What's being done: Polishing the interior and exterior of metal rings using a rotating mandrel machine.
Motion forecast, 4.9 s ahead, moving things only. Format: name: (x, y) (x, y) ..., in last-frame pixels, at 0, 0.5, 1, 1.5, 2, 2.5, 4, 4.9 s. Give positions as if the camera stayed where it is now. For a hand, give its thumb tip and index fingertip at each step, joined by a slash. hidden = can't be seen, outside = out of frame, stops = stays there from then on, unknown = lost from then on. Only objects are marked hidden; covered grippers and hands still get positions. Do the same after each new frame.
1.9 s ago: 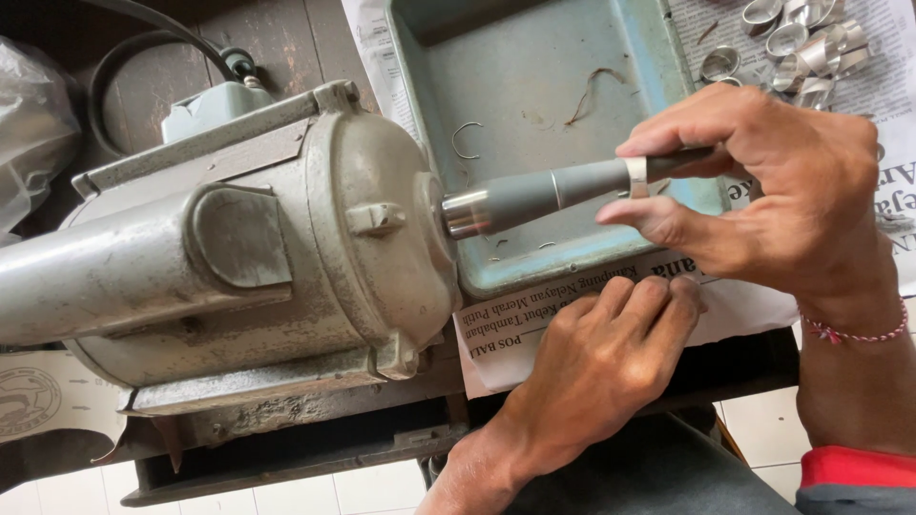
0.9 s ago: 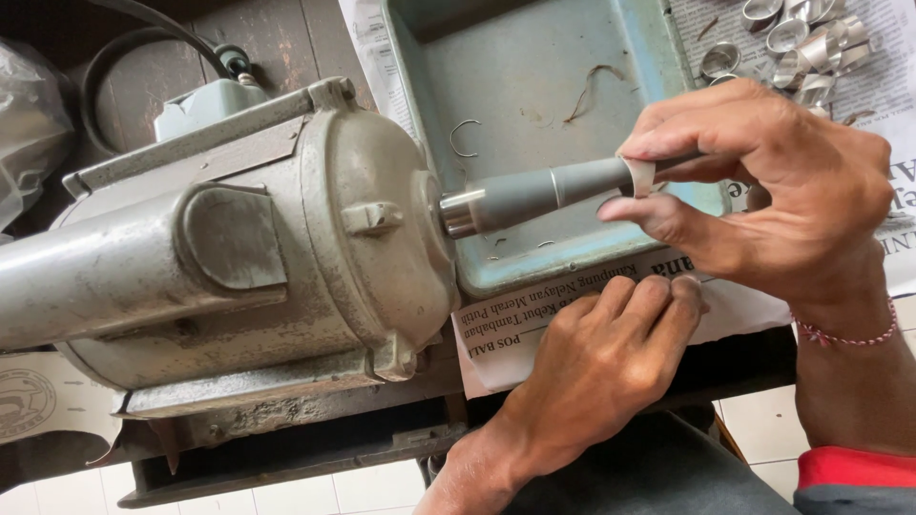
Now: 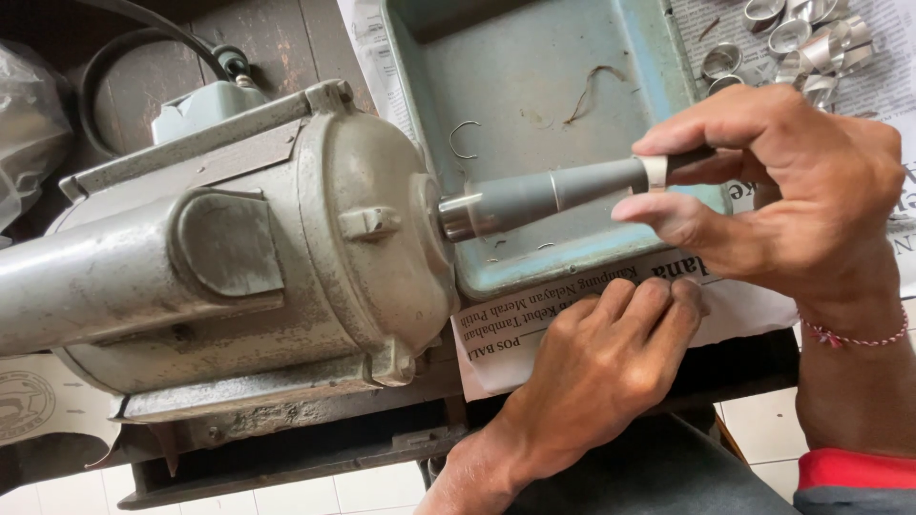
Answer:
wide silver ring: (654, 173) (654, 172) (658, 181) (653, 184) (666, 184) (666, 186) (764, 128) (796, 116)
right hand: (616, 211)/(665, 134) (617, 204)/(678, 149) (618, 208)/(643, 158) (620, 210)/(659, 148) (618, 207)/(657, 147) (621, 203)/(655, 153) (827, 65)/(778, 87) (842, 76)/(792, 109)

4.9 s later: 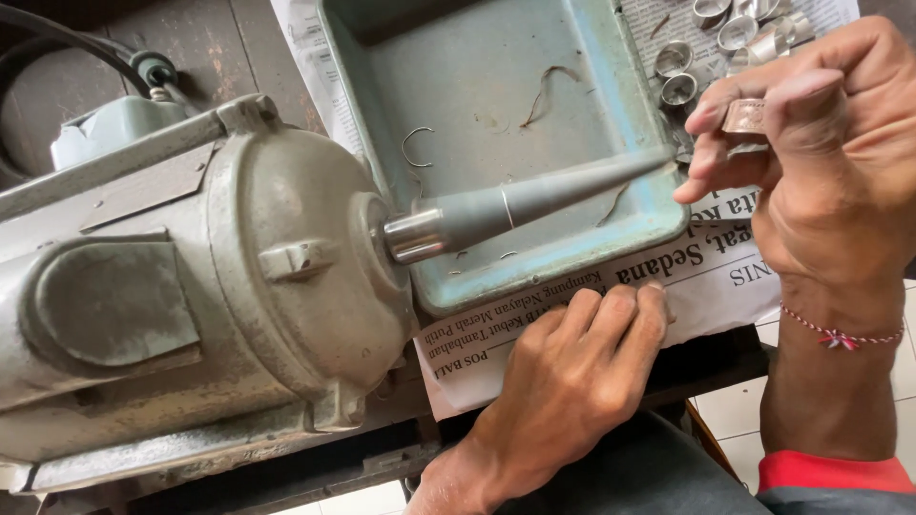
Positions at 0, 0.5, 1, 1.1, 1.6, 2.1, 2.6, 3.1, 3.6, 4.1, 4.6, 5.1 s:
wide silver ring: (746, 117) (734, 57) (720, 96) (723, 94) (727, 103) (722, 93) (704, 96) (711, 98) (691, 143) (645, 176) (631, 179) (617, 171)
left hand: (653, 294)/(651, 290) (658, 293)/(649, 292) (657, 296)/(650, 295) (660, 295)/(649, 297) (653, 296)/(650, 295) (659, 296)/(655, 292) (659, 294)/(659, 287) (662, 296)/(657, 288) (655, 299)/(657, 288) (657, 297)/(655, 296) (654, 298)/(655, 294) (652, 258)/(654, 223)
right hand: (789, 79)/(742, 109) (758, 84)/(742, 55) (718, 121)/(747, 89) (725, 114)/(780, 63) (758, 102)/(736, 79) (715, 121)/(755, 57) (669, 115)/(723, 54) (678, 123)/(742, 64) (654, 183)/(678, 117) (627, 195)/(644, 150) (622, 202)/(637, 148) (613, 197)/(623, 129)

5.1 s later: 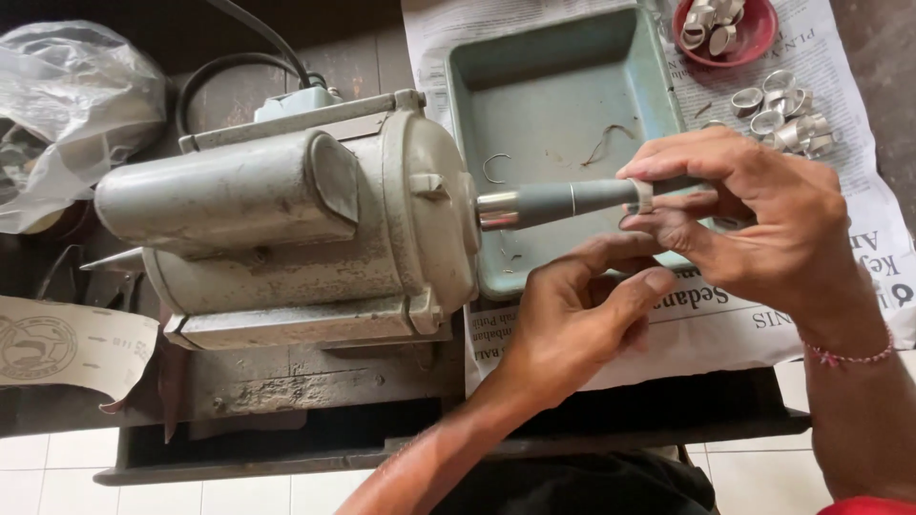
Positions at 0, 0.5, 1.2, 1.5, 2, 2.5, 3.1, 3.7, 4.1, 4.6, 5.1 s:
wide silver ring: (640, 196) (624, 213) (631, 218) (630, 218) (628, 217) (624, 218) stops
left hand: (665, 274)/(669, 253) (651, 267)/(647, 226) (639, 241)/(641, 220) (638, 240)/(640, 227) (635, 242)/(628, 234) (638, 245)/(629, 216) (639, 246)/(634, 232) (641, 249)/(631, 214) (644, 250)/(630, 239) (645, 246)/(637, 241) (644, 249)/(644, 247)
right hand: (635, 215)/(645, 166) (623, 236)/(630, 191) (626, 232)/(635, 200) (621, 227)/(634, 197) (620, 227)/(629, 198) (626, 236)/(627, 195) (631, 238)/(624, 194) (620, 230)/(617, 193) (613, 236)/(616, 194) (612, 234)/(615, 193) (604, 233)/(615, 198)

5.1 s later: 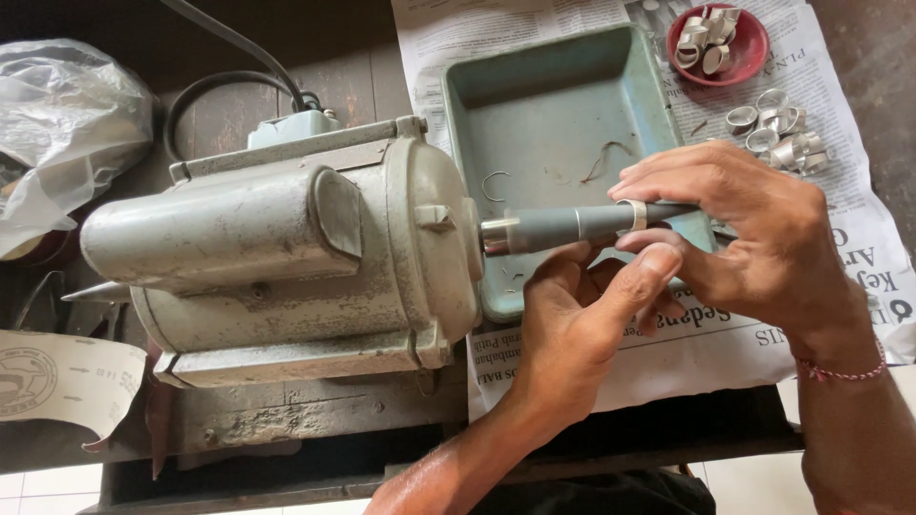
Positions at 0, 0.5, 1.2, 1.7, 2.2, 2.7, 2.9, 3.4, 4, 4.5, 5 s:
wide silver ring: (637, 216) (637, 217) (637, 217) (633, 216) (633, 215) (650, 215) (705, 204) (751, 247) (702, 281) (712, 281) (699, 281)
left hand: (662, 252)/(660, 251) (657, 253)/(651, 242) (661, 258)/(651, 249) (657, 258)/(650, 239) (660, 258)/(656, 248) (666, 264)/(663, 237) (675, 273)/(678, 230) (725, 321)/(715, 273) (666, 298)/(666, 268) (698, 317)/(705, 253) (679, 304)/(689, 264)
right hand: (619, 236)/(632, 200) (618, 240)/(631, 197) (621, 242)/(634, 195) (616, 236)/(622, 198) (613, 232)/(619, 202) (629, 233)/(646, 192) (679, 216)/(715, 181) (728, 243)/(727, 220) (732, 307)/(744, 273) (729, 303)/(739, 261) (682, 299)/(701, 262)

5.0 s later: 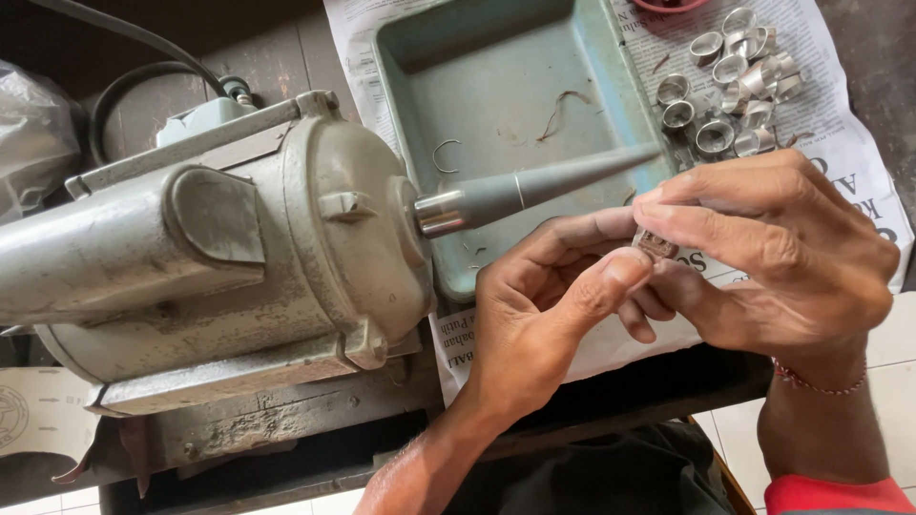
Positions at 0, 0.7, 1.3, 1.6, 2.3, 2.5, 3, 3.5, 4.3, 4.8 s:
wide silver ring: (655, 242) (650, 236) (680, 205) (693, 198) (700, 161) (697, 162) (661, 163) (627, 173) (630, 176) (637, 174)
left hand: (633, 271)/(645, 223) (633, 251)/(634, 240) (638, 243)/(645, 253) (648, 251)/(652, 262) (639, 252)/(647, 259) (635, 254)/(646, 255) (635, 254)/(643, 261) (625, 253)/(634, 254) (617, 245)/(628, 235) (620, 240)/(636, 205)
right hand: (640, 262)/(656, 221) (626, 236)/(660, 209) (656, 231)/(687, 172) (675, 218)/(712, 168) (673, 190)/(720, 139) (692, 185)/(715, 140) (636, 180)/(661, 137) (625, 179)/(630, 147) (621, 178)/(642, 149) (632, 188)/(665, 144)

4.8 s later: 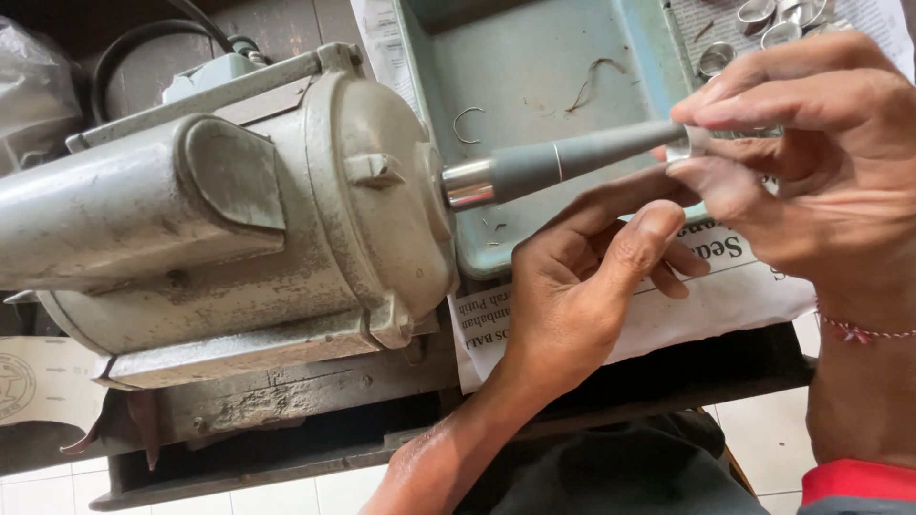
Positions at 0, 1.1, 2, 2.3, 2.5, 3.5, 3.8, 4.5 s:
wide silver ring: (686, 145) (703, 135) (785, 121) (787, 113) (757, 124) (660, 138) (654, 139) (663, 147)
left hand: (667, 215)/(681, 180) (662, 219)/(667, 169) (667, 232)/(689, 207) (672, 235)/(694, 215) (674, 236)/(698, 218) (663, 234)/(687, 214) (660, 232)/(682, 213) (663, 235)/(683, 227)
right hand: (678, 161)/(722, 110) (663, 164)/(689, 87) (767, 152)/(769, 158) (757, 134)/(805, 76) (729, 147)/(772, 98) (652, 157)/(664, 113) (649, 157)/(659, 117) (650, 170)/(657, 124)

